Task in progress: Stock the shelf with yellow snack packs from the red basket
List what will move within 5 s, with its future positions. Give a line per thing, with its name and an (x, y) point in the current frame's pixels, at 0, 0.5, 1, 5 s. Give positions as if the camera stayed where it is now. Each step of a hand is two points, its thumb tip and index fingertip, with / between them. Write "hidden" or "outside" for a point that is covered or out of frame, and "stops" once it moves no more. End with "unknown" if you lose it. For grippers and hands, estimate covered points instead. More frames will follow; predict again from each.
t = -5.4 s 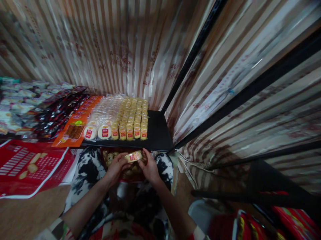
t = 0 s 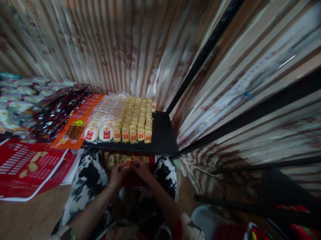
yellow snack pack: (128, 163) (133, 172) (149, 152) (155, 109)
left hand: (128, 168)/(126, 166) (126, 172)/(131, 171) (145, 147)/(154, 145) (150, 175)/(153, 171)
right hand: (132, 166)/(130, 163) (135, 171)/(131, 162) (152, 154)/(149, 149) (147, 167)/(142, 162)

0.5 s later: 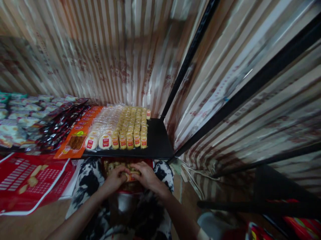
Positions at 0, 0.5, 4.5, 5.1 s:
yellow snack pack: (131, 176) (145, 156) (150, 116) (150, 116)
left hand: (124, 176)/(129, 174) (140, 151)/(148, 149) (147, 178)/(150, 174) (127, 166)/(127, 168)
right hand: (133, 175)/(129, 166) (147, 157)/(144, 153) (144, 172)/(140, 167) (127, 169)/(124, 168)

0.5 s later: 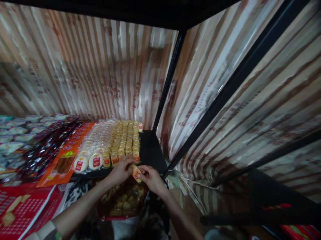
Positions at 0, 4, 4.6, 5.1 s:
yellow snack pack: (136, 173) (141, 129) stops
left hand: (131, 169)/(139, 166) (140, 199)/(143, 193) (120, 186)/(121, 188) (119, 186)/(122, 185)
right hand: (138, 175)/(136, 170) (138, 191)/(133, 186) (120, 190)/(117, 189) unknown

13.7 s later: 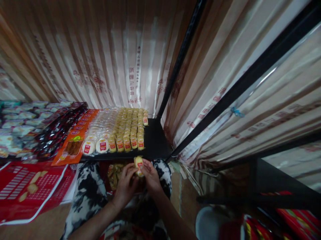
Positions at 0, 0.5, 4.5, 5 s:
yellow snack pack: (139, 165) (142, 162) (146, 123) (146, 123)
left hand: (136, 176)/(139, 171) (137, 168)/(144, 162) (118, 176)/(119, 177) unknown
right hand: (141, 166)/(141, 160) (147, 164)/(152, 154) (126, 180)/(123, 172) (122, 181)/(121, 175)

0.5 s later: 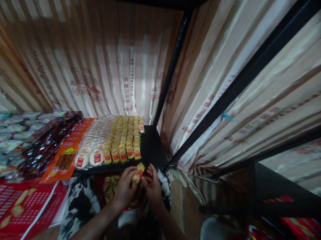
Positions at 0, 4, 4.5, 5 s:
yellow snack pack: (138, 174) (142, 131) stops
left hand: (133, 181)/(140, 173) (113, 190)/(115, 191) unknown
right hand: (143, 176)/(148, 164) (122, 193)/(119, 185) (118, 196)/(117, 188) (121, 193)/(119, 186)

